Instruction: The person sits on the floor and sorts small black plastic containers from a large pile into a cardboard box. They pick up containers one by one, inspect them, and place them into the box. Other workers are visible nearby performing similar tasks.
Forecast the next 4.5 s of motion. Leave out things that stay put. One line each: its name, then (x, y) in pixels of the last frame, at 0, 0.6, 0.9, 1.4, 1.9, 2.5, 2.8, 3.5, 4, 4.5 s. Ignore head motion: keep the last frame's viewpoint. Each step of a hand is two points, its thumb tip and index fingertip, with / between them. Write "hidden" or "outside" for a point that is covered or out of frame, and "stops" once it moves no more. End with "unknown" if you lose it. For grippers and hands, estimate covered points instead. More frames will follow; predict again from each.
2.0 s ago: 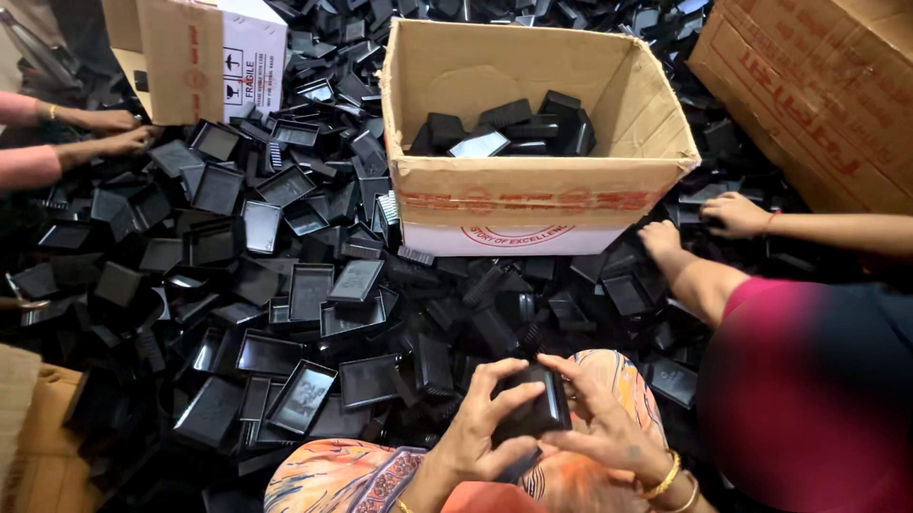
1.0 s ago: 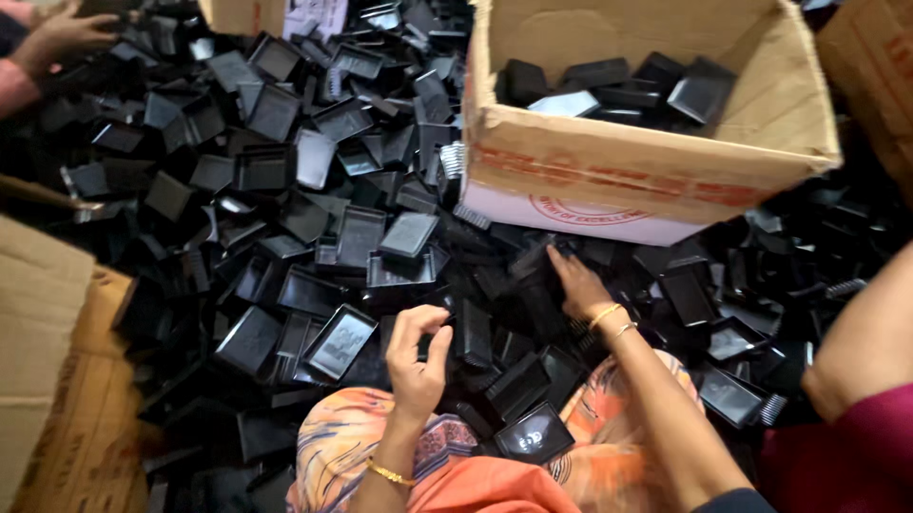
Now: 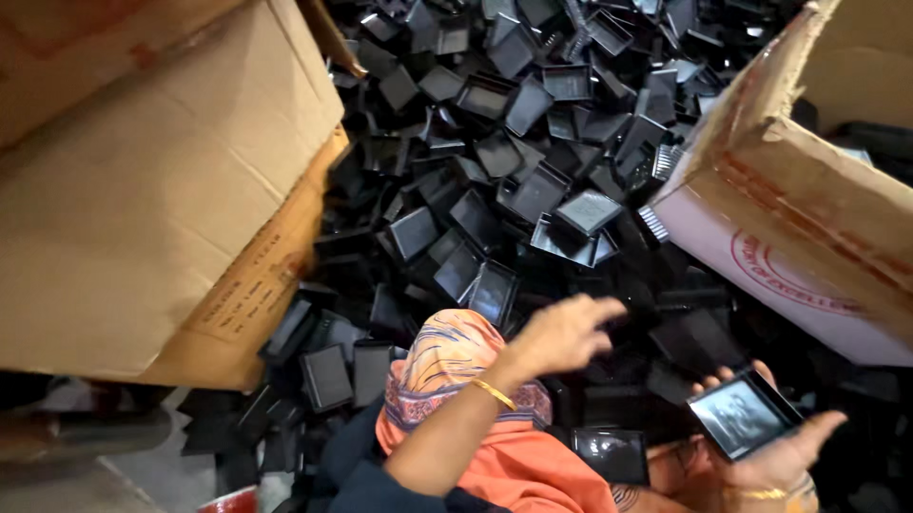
black plastic case half: (742, 416) (739, 420) (645, 351) (715, 405) (689, 414) outside hidden hidden hidden hidden
black plastic case lid: hidden hidden hidden (664, 415) (676, 393) outside hidden hidden hidden hidden
black plastic case lid: hidden hidden hidden hidden hidden hidden (427, 263) (614, 422) (614, 433) (623, 444)
black plastic case half: hidden hidden hidden hidden hidden hidden (594, 459) (638, 450) (659, 452) (668, 465)
left hand: (600, 343)/(609, 311) (437, 290)/(431, 280) (648, 430)/(663, 403) (661, 463)/(667, 410) (634, 434)/(659, 409) (406, 299)/(385, 285) (397, 281)/(402, 259) (597, 463)/(624, 415) (598, 479)/(635, 444) (604, 489)/(645, 455)
right hand: (845, 428)/(753, 374) (838, 424)/(757, 382) (660, 382)/(648, 356) (716, 417)/(730, 380) (764, 411)/(702, 361) (672, 332)/(694, 302) (593, 418)/(607, 399) (643, 478)/(683, 404) (618, 491)/(673, 417) (630, 499)/(689, 421)

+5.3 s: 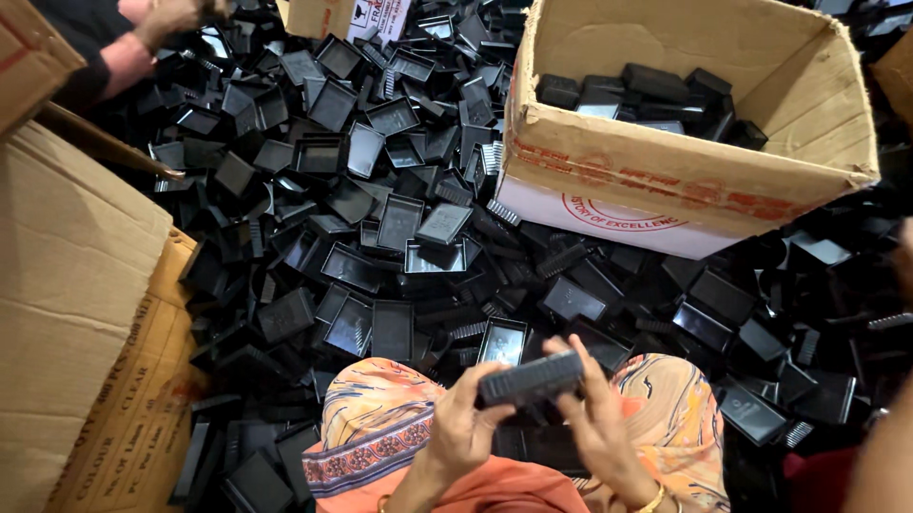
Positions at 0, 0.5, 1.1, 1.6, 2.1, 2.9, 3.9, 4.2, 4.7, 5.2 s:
black plastic case lid: (531, 380) (543, 384) (733, 125) stops
black plastic case half: (531, 380) (543, 384) (733, 123) stops
black plastic case: hidden hidden (556, 382) (534, 416) (542, 385) (596, 283) hidden hidden hidden hidden
black plastic case half: hidden hidden hidden hidden hidden (561, 372) (545, 393) (560, 409) (677, 389) (620, 409)
left hand: (517, 401)/(500, 359) (505, 386)/(497, 350) (440, 377)/(426, 354) (525, 384)/(540, 363) (550, 426)/(545, 374) (492, 354)/(484, 316) (484, 322)/(500, 306) (486, 343)/(492, 327) (498, 316)/(508, 288) (561, 358)/(547, 335)
right hand: (562, 397)/(575, 340) (578, 390)/(587, 365) (588, 383)/(599, 346) (564, 447)/(562, 374) (556, 429)/(583, 343) (664, 303)/(654, 279) (572, 424)/(568, 399) (582, 441)/(586, 411) (671, 420)/(712, 365) (624, 432)/(643, 382)

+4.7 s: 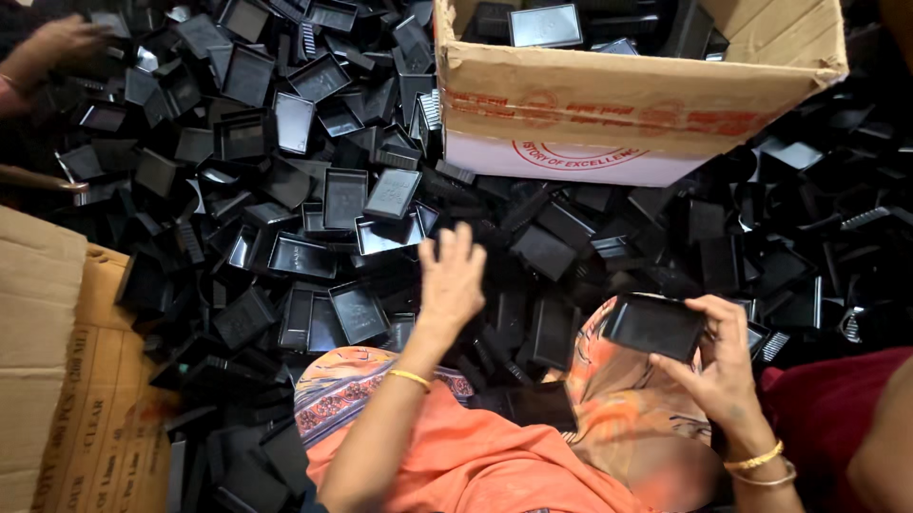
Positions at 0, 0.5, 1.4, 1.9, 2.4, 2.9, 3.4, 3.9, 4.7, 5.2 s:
black plastic case half: (653, 328) (602, 353) (578, 336) (657, 25) (655, 1) stops
black plastic case lid: hidden (533, 297) (562, 332) (656, 26) (655, 1) stops
black plastic case half: hidden hidden hidden (558, 348) (559, 357) (574, 407) (629, 380) (659, 388) (620, 363) (617, 318)
black plastic case lid: hidden hidden hidden hidden hidden hidden hidden hidden (552, 310) (581, 306)
left hand: (468, 281)/(473, 251) (535, 314)/(519, 292) (559, 386)/(566, 334) (472, 278)/(457, 249) (532, 294)/(548, 278) (573, 252)/(580, 234) (582, 256)/(568, 249) (684, 300)/(706, 265) (563, 303)/(573, 294) (593, 335)/(588, 283)
right hand: (650, 358)/(686, 299) (606, 377)/(621, 323) (595, 349)/(607, 291) (633, 170)/(663, 127) (575, 361)/(577, 356) (586, 439)/(574, 365) (617, 420)/(635, 346) (645, 432)/(669, 359) (639, 381)/(642, 315) (607, 349)/(637, 288)

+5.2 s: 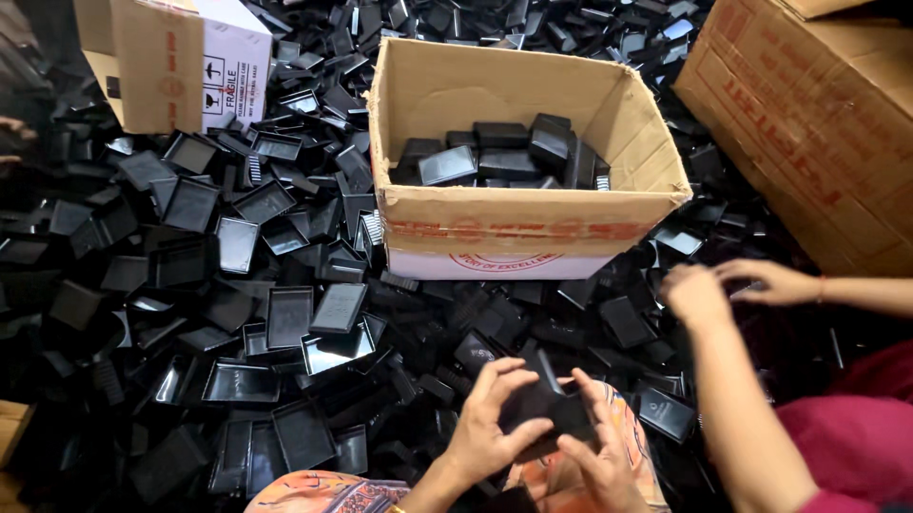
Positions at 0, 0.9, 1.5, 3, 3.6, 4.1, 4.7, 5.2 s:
black plastic case half: (564, 410) (566, 391) (563, 116) (561, 128) stops
black plastic case lid: (531, 399) (568, 385) (567, 115) (561, 128) stops
black plastic case half: hidden hidden hidden (535, 378) (562, 391) (567, 305) (507, 418) (518, 397)
black plastic case lid: hidden hidden hidden hidden hidden (305, 289) (485, 405) (495, 395)
left hand: (543, 432)/(531, 380) (534, 433)/(529, 392) (385, 336)/(353, 312) (271, 286)/(251, 280) (286, 290)/(246, 263) (325, 313)/(316, 307) (464, 421)/(479, 364) (490, 439)/(499, 390)
right hand: (560, 443)/(577, 376) (599, 399)/(587, 351) (522, 246)/(539, 210) (540, 405)/(560, 336) (567, 417)/(584, 349) (578, 318)/(583, 262) (540, 435)/(506, 359) (514, 439)/(528, 353)

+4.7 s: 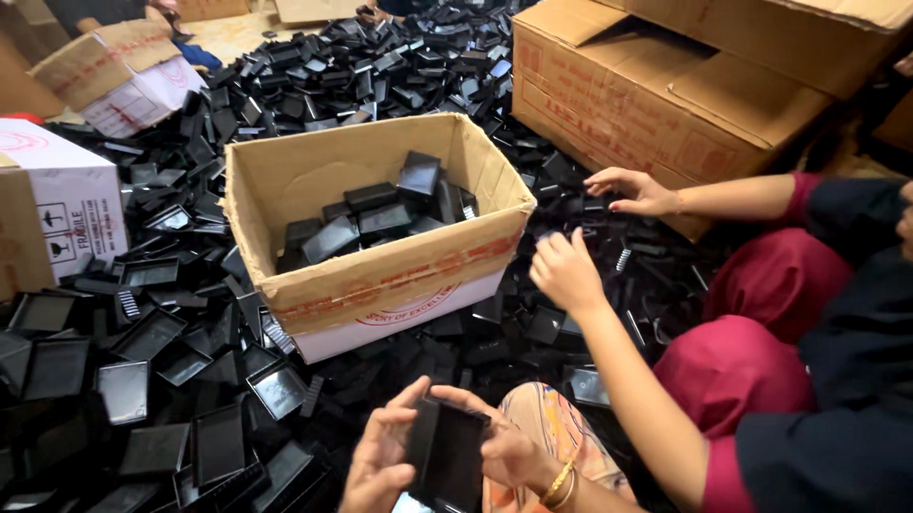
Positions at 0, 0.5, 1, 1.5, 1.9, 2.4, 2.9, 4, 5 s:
black plastic case half: (456, 453) (459, 429) (429, 437) (455, 317) (357, 222) hidden hidden hidden hidden
black plastic case lid: (432, 450) (437, 437) (429, 437) (455, 317) (357, 222) hidden hidden hidden hidden
left hand: (413, 474)/(412, 413) (444, 480)/(435, 430) (423, 454)/(401, 425) (321, 435)/(281, 423) (320, 430)/(295, 421) (322, 427)/(313, 420) (323, 426)/(316, 424) (322, 428)/(316, 426) (332, 413)/(327, 410)
right hand: (484, 456)/(437, 398) (465, 471)/(452, 384) (459, 442)/(450, 393) (517, 327)/(503, 324) (435, 338)/(419, 291) (533, 368)/(537, 337) (529, 445)/(524, 403) (519, 448)/(517, 406) (707, 254)/(795, 208)

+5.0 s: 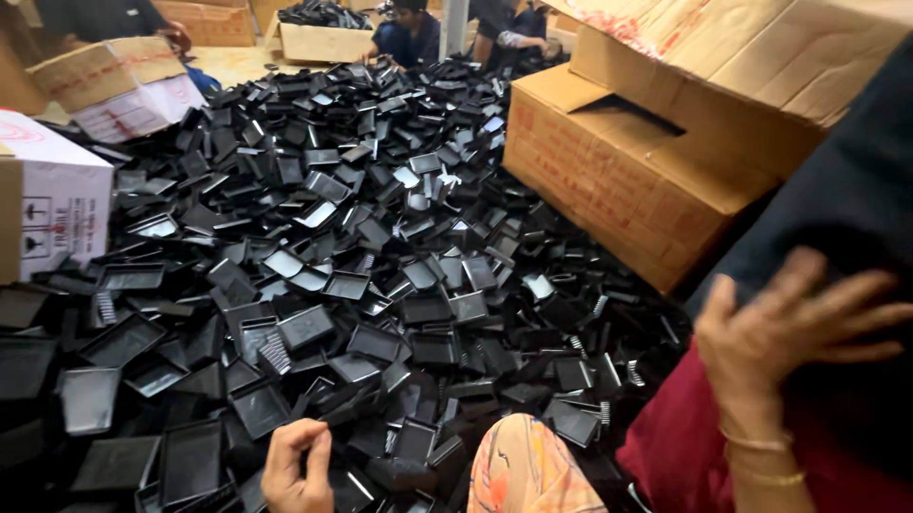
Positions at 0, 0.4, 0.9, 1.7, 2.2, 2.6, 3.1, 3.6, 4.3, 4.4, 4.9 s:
left hand: (324, 430)/(319, 425) (307, 429)/(300, 424) (323, 426)/(317, 421) stops
right hand: (693, 293)/(768, 255) (389, 180)/(395, 124) outside/(388, 503) outside/(414, 509) outside outside outside stops

